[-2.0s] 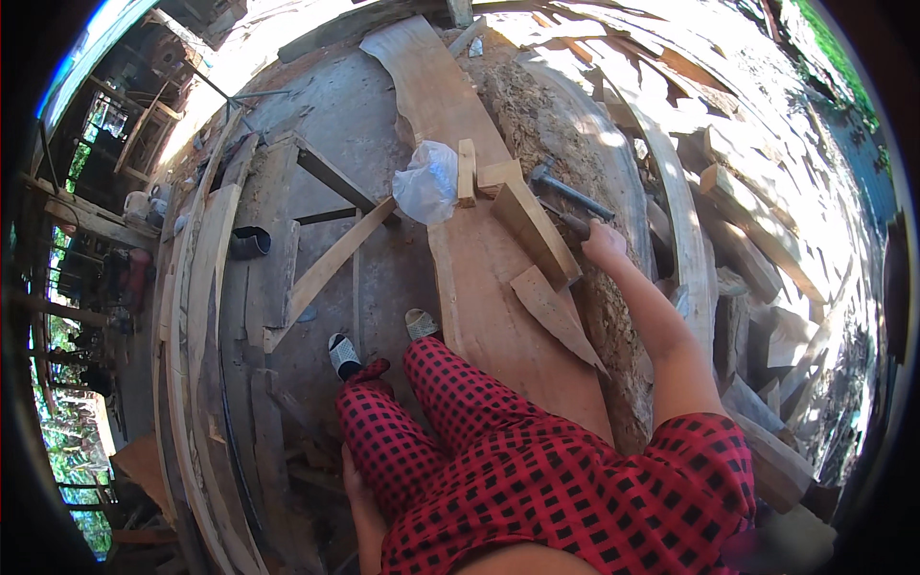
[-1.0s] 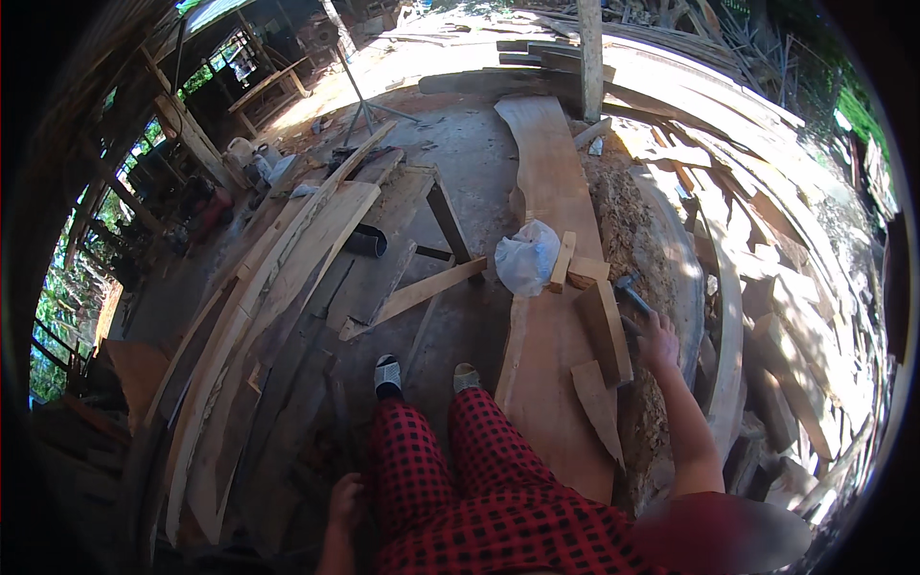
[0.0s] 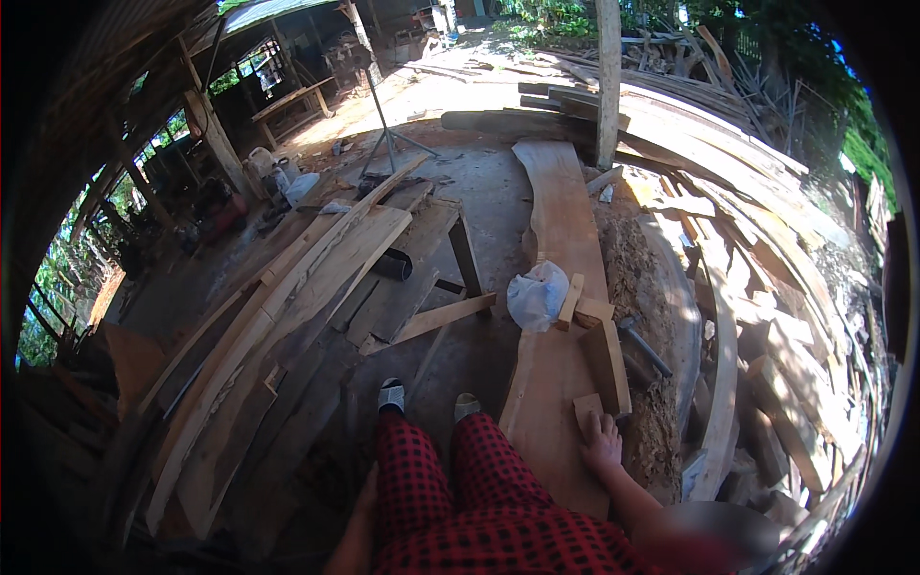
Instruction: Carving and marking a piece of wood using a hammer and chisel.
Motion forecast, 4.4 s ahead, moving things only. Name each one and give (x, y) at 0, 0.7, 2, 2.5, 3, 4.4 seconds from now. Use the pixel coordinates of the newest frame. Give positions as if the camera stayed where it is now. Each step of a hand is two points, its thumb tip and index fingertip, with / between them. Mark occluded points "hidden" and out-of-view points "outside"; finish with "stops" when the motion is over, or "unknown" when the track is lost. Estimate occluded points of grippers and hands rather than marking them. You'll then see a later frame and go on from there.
flat tapered wood offcut: (591, 421) (589, 432) hidden (671, 457) stops
left hand: (374, 476)/(387, 473) (369, 471)/(383, 470) (369, 460)/(373, 458) outside outside outside/(282, 563)
right hand: (583, 448)/(596, 415) (589, 460)/(593, 426) (636, 422)/(664, 397) (523, 479)/(507, 431) unknown

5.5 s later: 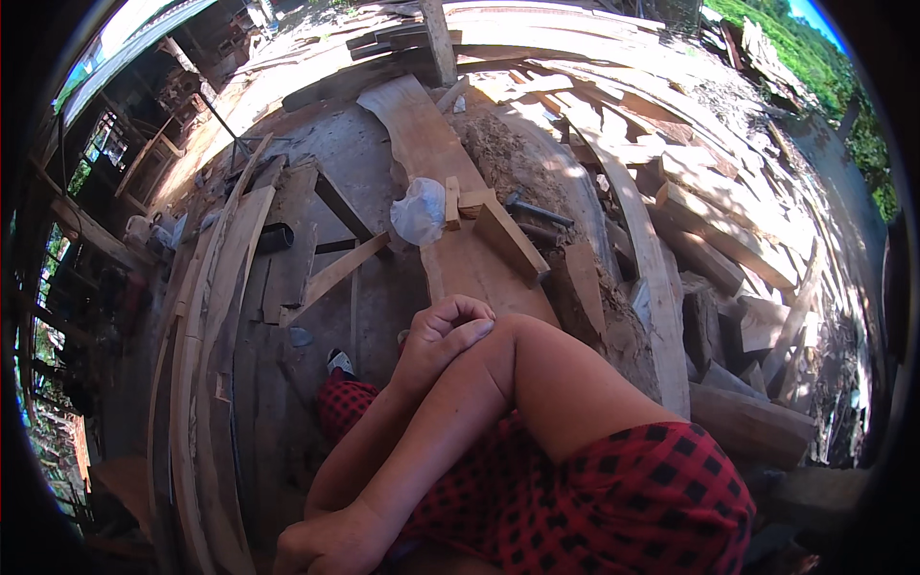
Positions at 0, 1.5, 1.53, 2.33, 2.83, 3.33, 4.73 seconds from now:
left hand: (481, 319)/(492, 314) (520, 311)/(499, 289) (525, 311)/(504, 286) (533, 342)/(513, 306) (567, 305)/(558, 289) (622, 293)/(584, 278) (574, 296)/(576, 288)
right hand: outside outside outside outside outside outside (393, 548)/(350, 553)

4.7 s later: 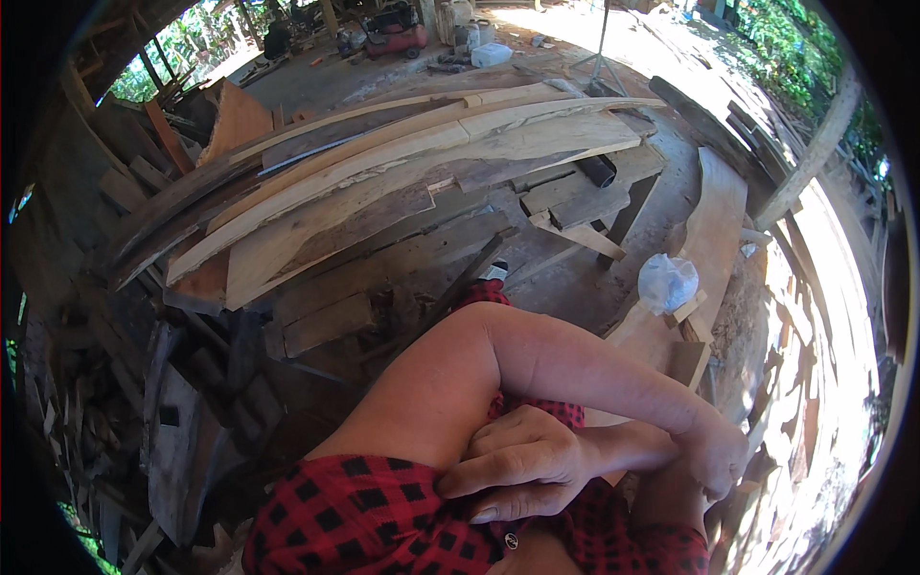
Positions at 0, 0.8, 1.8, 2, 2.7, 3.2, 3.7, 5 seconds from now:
left hand: (708, 494)/(706, 487) (574, 253)/(569, 268) (563, 256)/(549, 265) (565, 254)/(550, 265) (562, 274)/(541, 272) (559, 280)/(539, 273) (553, 293)/(536, 282) (551, 313)/(540, 298)
right hand: (478, 517)/(449, 489) (496, 398)/(505, 342) (480, 397)/(478, 369) (499, 357)/(499, 347) (457, 383)/(469, 348) (448, 389)/(454, 345) (435, 378)/(435, 344) (403, 371)/(418, 345)

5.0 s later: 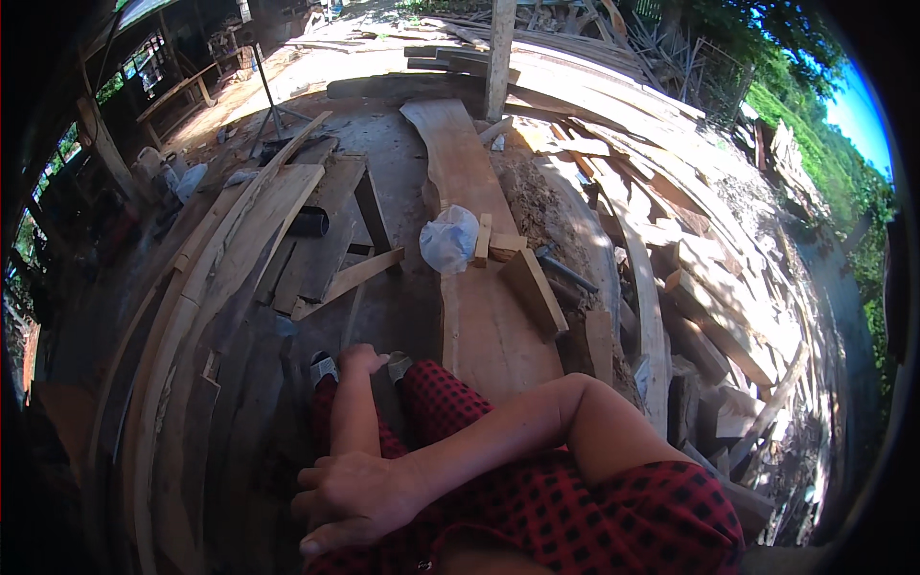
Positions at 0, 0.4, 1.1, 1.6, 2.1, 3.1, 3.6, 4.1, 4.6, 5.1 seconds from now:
wedge-shaped wood block with nails: (535, 292) (535, 292) (535, 292) (535, 292) (535, 292) (531, 294) (525, 289) (495, 303) (491, 304) (481, 348)
left hand: (387, 357)/(369, 355) (392, 356)/(374, 353) (395, 355)/(378, 355) (395, 355)/(378, 353) (399, 354)/(381, 352) (405, 336)/(390, 330) (402, 341)/(390, 335) (415, 342)/(403, 338) (430, 338)/(420, 331) (450, 359)/(442, 324)
right hand: (313, 543)/(308, 508) (311, 546)/(301, 504) (303, 522)/(299, 484) (298, 509)/(306, 479) (298, 522)/(302, 490) (544, 307)/(555, 284) (543, 312)/(548, 289) (504, 348)/(502, 326) (512, 344)/(506, 312) (523, 374)/(501, 351)

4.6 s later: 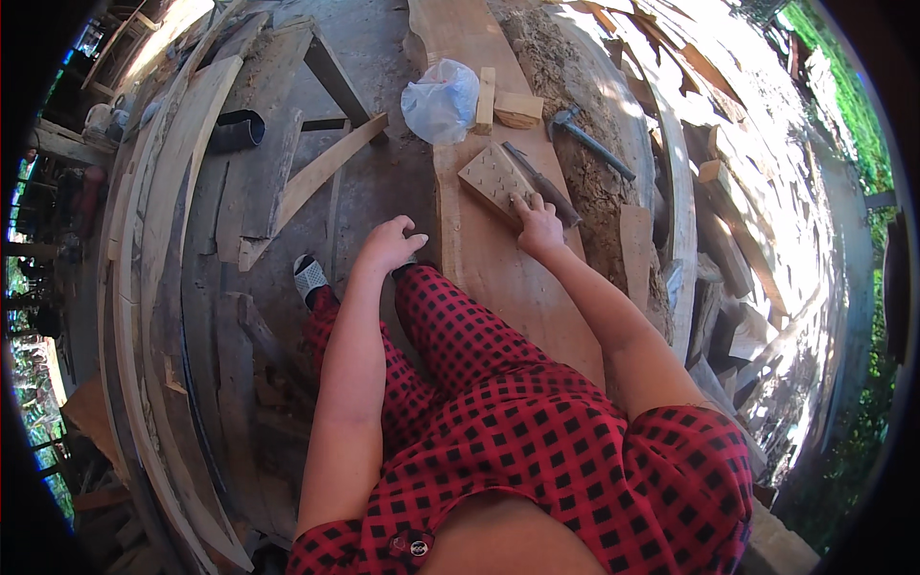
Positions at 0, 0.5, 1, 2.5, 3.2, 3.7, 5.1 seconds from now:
wedge-shaped wood block with nails: (497, 185) (486, 242) (498, 239) (462, 227) (458, 229) (466, 237) (496, 246)
translucent plastic bag: (440, 102) (440, 102) (440, 102) (445, 108) (460, 111) (476, 113) (507, 164)
left hand: (423, 239)/(409, 228) (449, 263)/(436, 216) (466, 281)/(459, 237) (450, 278)/(446, 235) (446, 277)/(442, 238) (448, 275)/(442, 236) (453, 273)/(448, 239)
right hand: (525, 235)/(517, 195) (539, 276)/(512, 248) (531, 157)/(531, 154) (463, 137)/(465, 104) (503, 131)/(497, 120) (529, 128)/(523, 124) (534, 211)/(524, 186)

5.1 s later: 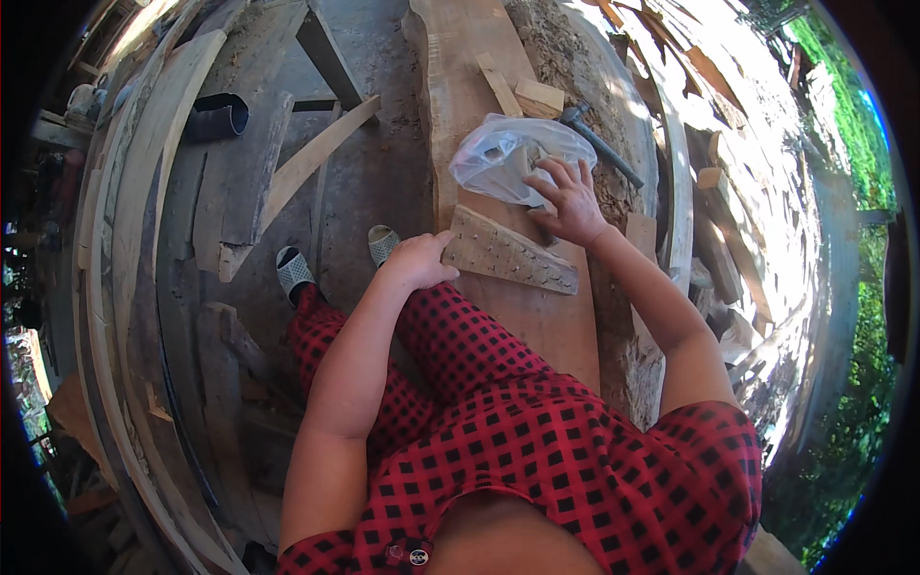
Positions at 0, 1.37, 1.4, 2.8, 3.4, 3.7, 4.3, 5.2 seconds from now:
claw hammer: (604, 148) (605, 136) (612, 137) (564, 290) (577, 281) (596, 274) (608, 279) (598, 299)
wedge-shaped wood block with nails: (507, 253) (514, 251) (514, 250) (496, 251) (495, 251) (500, 254) (500, 253) (480, 251)
left hand: (453, 274)/(447, 235) (484, 266)/(463, 209) (482, 266)/(461, 211) (467, 263)/(446, 208) (470, 259)/(453, 211) (470, 259)/(451, 211) (470, 261)/(450, 211) (538, 300)/(534, 294)
right hand: (542, 212)/(534, 185) (624, 155)/(627, 152) (630, 149)/(631, 145) (553, 293)/(570, 278) (589, 256)/(606, 270) (628, 226)/(629, 253) (675, 229)/(667, 255) (663, 237)/(651, 273)

